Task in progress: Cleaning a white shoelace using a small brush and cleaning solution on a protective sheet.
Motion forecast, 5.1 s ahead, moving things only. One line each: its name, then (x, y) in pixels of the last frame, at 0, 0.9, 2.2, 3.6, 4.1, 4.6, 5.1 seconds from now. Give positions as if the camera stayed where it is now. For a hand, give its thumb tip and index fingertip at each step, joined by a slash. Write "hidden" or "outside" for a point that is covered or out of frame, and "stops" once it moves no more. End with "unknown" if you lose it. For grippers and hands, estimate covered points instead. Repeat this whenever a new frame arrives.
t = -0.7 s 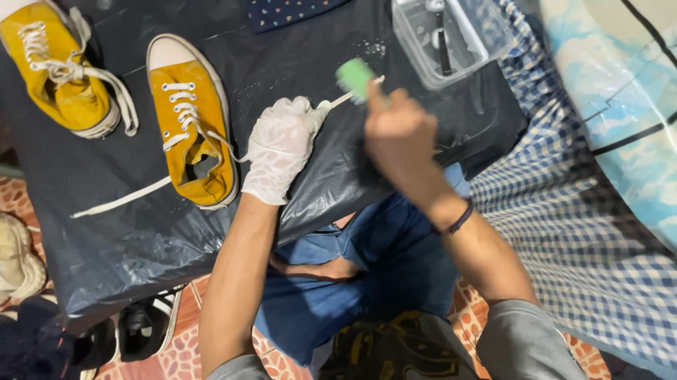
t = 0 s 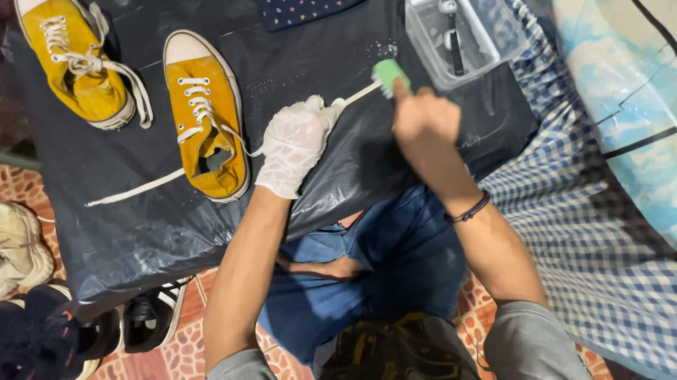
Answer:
small green scrub brush: (391, 79) (359, 81) (397, 71) (397, 72) (354, 95) (397, 56) (359, 82)
right hand: (398, 104)/(391, 86) (385, 106)/(376, 81) (403, 94)/(403, 96) (403, 101)/(396, 80) (373, 107)/(366, 100) (400, 80)/(400, 79) (390, 96)/(392, 93)

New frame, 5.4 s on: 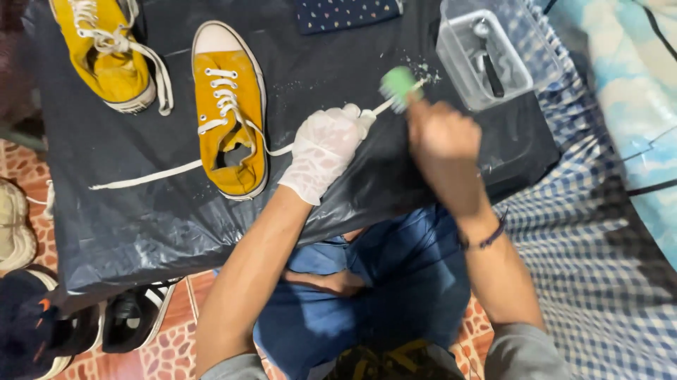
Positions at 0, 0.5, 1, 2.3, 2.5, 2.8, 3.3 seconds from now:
small green scrub brush: (401, 88) (410, 93) (424, 83) (400, 103) (421, 90) (417, 98) (537, 32)
left hand: (364, 127)/(364, 123) (365, 130)/(364, 126) (366, 131)/(366, 126) (364, 129)/(363, 126) (365, 129)/(365, 128) (366, 132)/(366, 128) (382, 142)/(373, 102)
right hand: (422, 113)/(418, 104) (418, 118)/(417, 109) (431, 117)/(427, 95) (420, 128)/(411, 113) (424, 124)/(423, 104) (428, 120)/(423, 109) (540, 44)/(558, 31)

